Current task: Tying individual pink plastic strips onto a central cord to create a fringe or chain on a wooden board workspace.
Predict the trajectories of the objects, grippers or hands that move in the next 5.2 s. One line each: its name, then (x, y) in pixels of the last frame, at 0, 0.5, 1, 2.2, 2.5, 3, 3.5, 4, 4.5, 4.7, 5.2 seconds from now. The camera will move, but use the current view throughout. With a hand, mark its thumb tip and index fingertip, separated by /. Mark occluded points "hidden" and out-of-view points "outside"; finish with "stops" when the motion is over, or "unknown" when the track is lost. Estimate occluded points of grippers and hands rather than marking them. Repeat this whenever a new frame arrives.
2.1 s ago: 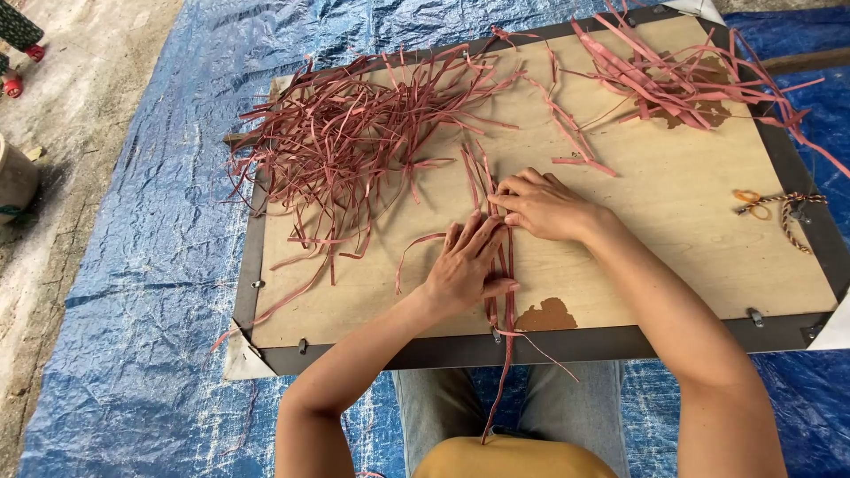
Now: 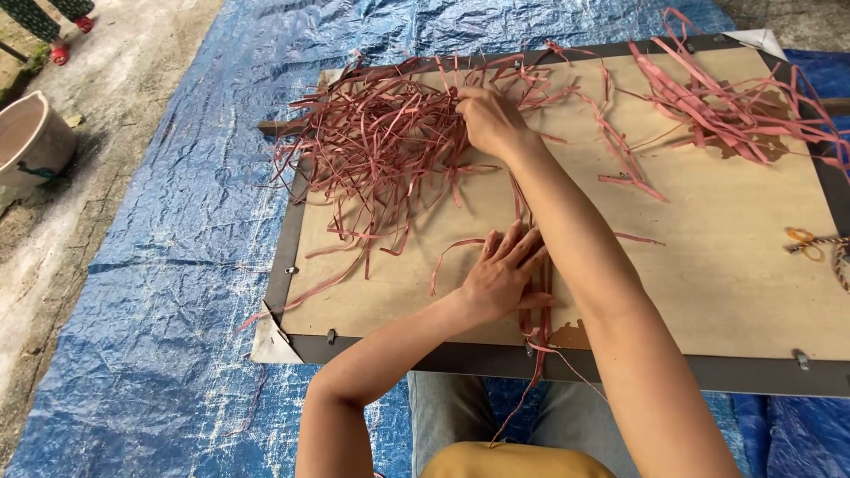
pink plastic strip: hidden hidden hidden hidden hidden hidden hidden (496, 161) (501, 181) (504, 180) (517, 180)
right hand: (487, 119)/(457, 109) (497, 91)/(471, 69) (463, 151)/(462, 132) (545, 104)/(539, 116) (533, 93)/(556, 106) (596, 136)/(575, 138) (553, 194)/(547, 190) (536, 200)/(521, 190) (518, 205)/(522, 202) (520, 207)/(523, 205) (524, 196)/(521, 200)

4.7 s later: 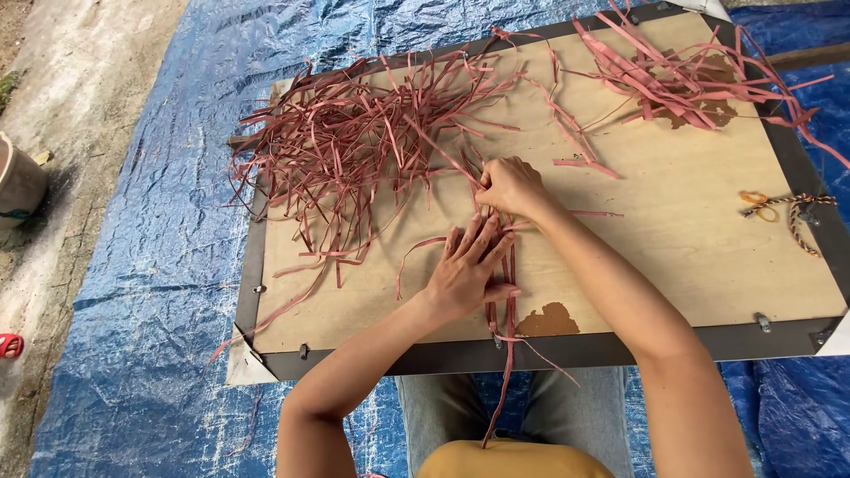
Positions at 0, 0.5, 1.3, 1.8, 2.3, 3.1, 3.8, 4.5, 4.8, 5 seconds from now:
pink plastic strip: (462, 171) (470, 171) (489, 197) (485, 207) (494, 223) stops
right hand: (481, 197)/(485, 194) (478, 186)/(477, 191) (493, 203)/(481, 199) (501, 206)/(493, 207) (507, 211)/(497, 220) (529, 215)/(512, 209) (523, 204)/(517, 196) (517, 189)/(543, 131) (519, 181)/(521, 176) (490, 179)/(487, 173)

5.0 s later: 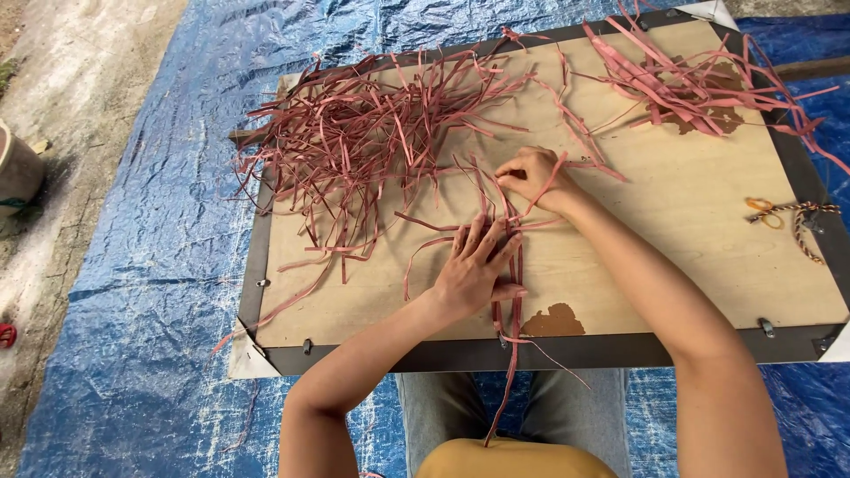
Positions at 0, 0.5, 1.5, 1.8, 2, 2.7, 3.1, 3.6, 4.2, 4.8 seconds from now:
left hand: (525, 295)/(522, 235) (527, 295)/(522, 234) (526, 295)/(519, 235) (526, 294)/(520, 235) (527, 295)/(521, 235) (529, 295)/(520, 234) (529, 297)/(510, 233) (529, 296)/(509, 233) (532, 299)/(504, 242) (515, 288)/(500, 257)
right hand: (498, 181)/(495, 175) (517, 166)/(522, 159) (498, 178)/(521, 191) (525, 219)/(524, 218) (525, 225)/(523, 223) (525, 237)/(525, 234) (516, 236)/(517, 236) (514, 237)/(512, 235) (514, 240)/(511, 236) (517, 249)/(512, 238)

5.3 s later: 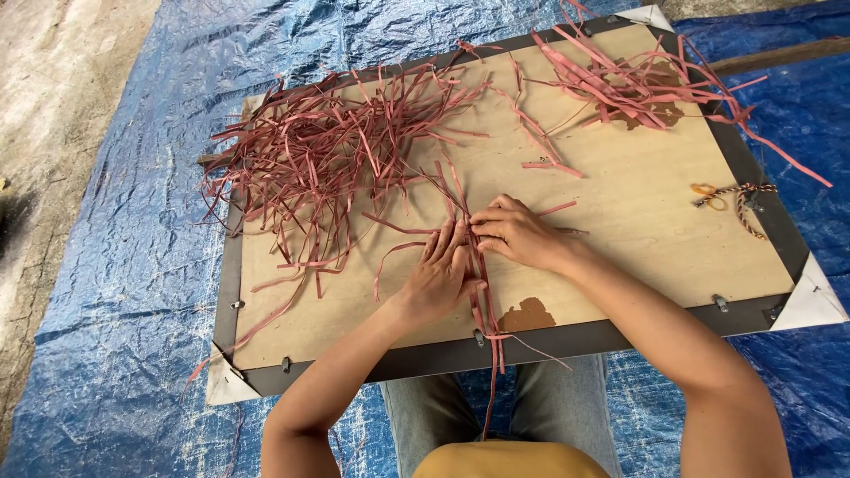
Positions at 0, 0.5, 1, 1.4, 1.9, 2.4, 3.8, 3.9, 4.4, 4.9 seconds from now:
left hand: (487, 288)/(469, 253) (488, 287)/(475, 240) (490, 286)/(478, 240) (490, 287)/(477, 239) (490, 288)/(478, 236) (489, 288)/(477, 233) (487, 293)/(461, 230) (486, 292)/(461, 232) (483, 290)/(461, 242) (483, 293)/(464, 242)

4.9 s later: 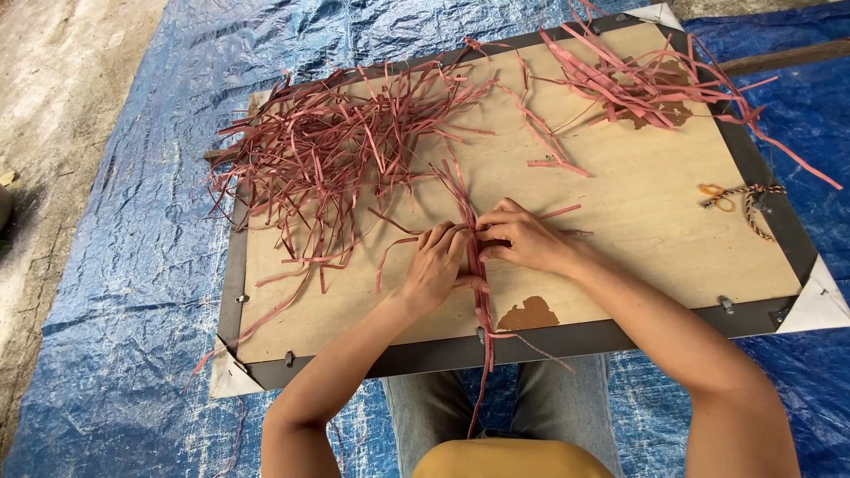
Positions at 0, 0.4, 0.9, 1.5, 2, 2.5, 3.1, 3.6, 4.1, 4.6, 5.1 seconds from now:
right hand: (480, 258)/(479, 242) (483, 256)/(481, 241) (482, 252)/(488, 246) (477, 226)/(474, 222) (464, 214)/(458, 213) (463, 196)/(464, 200) (457, 196)/(458, 189) (419, 139)/(421, 134) (429, 74)/(434, 91) (378, 57)/(377, 65) (412, 85)/(419, 88)

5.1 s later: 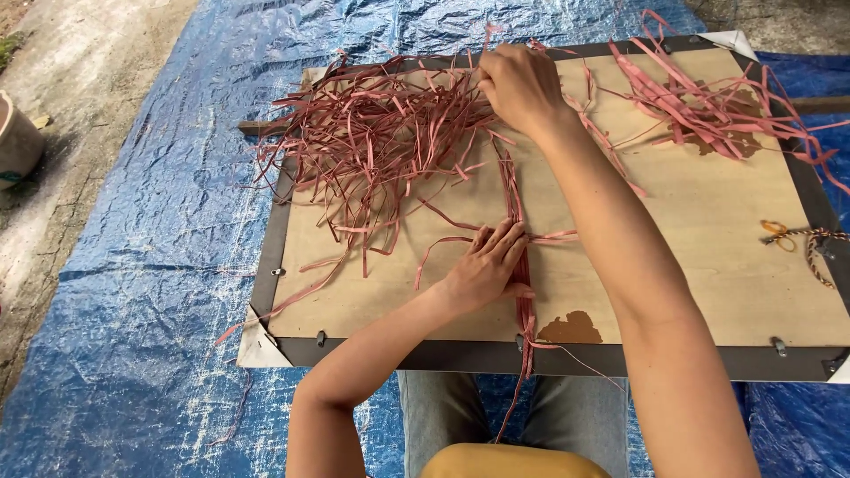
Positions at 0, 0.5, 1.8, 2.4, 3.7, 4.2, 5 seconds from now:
pink plastic strip: hidden hidden (436, 84) (510, 78) (557, 122) (589, 126) (605, 203)
right hand: (486, 84)/(494, 87) (471, 122)/(446, 117) (439, 74)/(452, 77) (526, 99)/(534, 104) (476, 136)/(474, 138) (462, 151)/(493, 115) (518, 208)/(519, 200)

